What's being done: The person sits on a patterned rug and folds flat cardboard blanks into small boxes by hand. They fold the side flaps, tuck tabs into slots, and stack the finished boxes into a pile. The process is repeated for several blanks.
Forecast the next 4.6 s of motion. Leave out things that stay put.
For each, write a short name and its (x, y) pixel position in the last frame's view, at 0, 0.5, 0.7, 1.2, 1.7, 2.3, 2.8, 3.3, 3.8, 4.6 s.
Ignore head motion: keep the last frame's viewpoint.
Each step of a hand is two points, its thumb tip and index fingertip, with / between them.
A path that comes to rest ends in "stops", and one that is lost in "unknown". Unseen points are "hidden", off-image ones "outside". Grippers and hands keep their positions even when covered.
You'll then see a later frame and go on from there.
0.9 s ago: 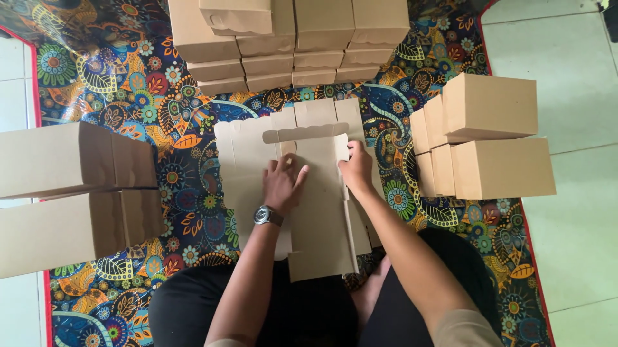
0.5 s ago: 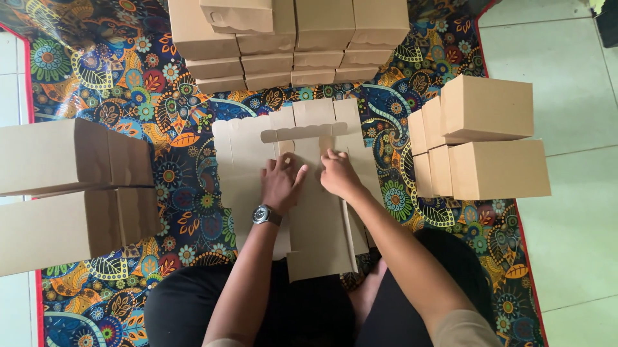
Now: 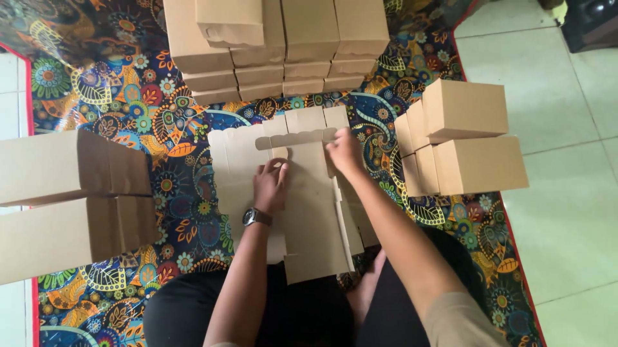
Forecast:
flat brown cardboard box blank: (312, 205) (311, 203) (312, 202) (313, 201) (309, 201) (305, 199) (307, 183) stops
left hand: (288, 166)/(290, 170) (293, 168)/(292, 169) (293, 168)/(291, 170) (293, 171)/(290, 172) (294, 170)/(292, 170) (284, 190)/(260, 182) (273, 213)/(273, 221) (277, 218)/(275, 218) (297, 233)/(284, 222) (295, 232)/(285, 221)
right hand: (328, 148)/(333, 140) (324, 131)/(327, 134) (305, 139)/(311, 139) (267, 144)/(269, 133) (280, 138)/(280, 128) (295, 160)/(304, 145) (303, 261)/(299, 255) (301, 247)/(304, 243) (302, 229)/(301, 226) (304, 230)/(306, 233)

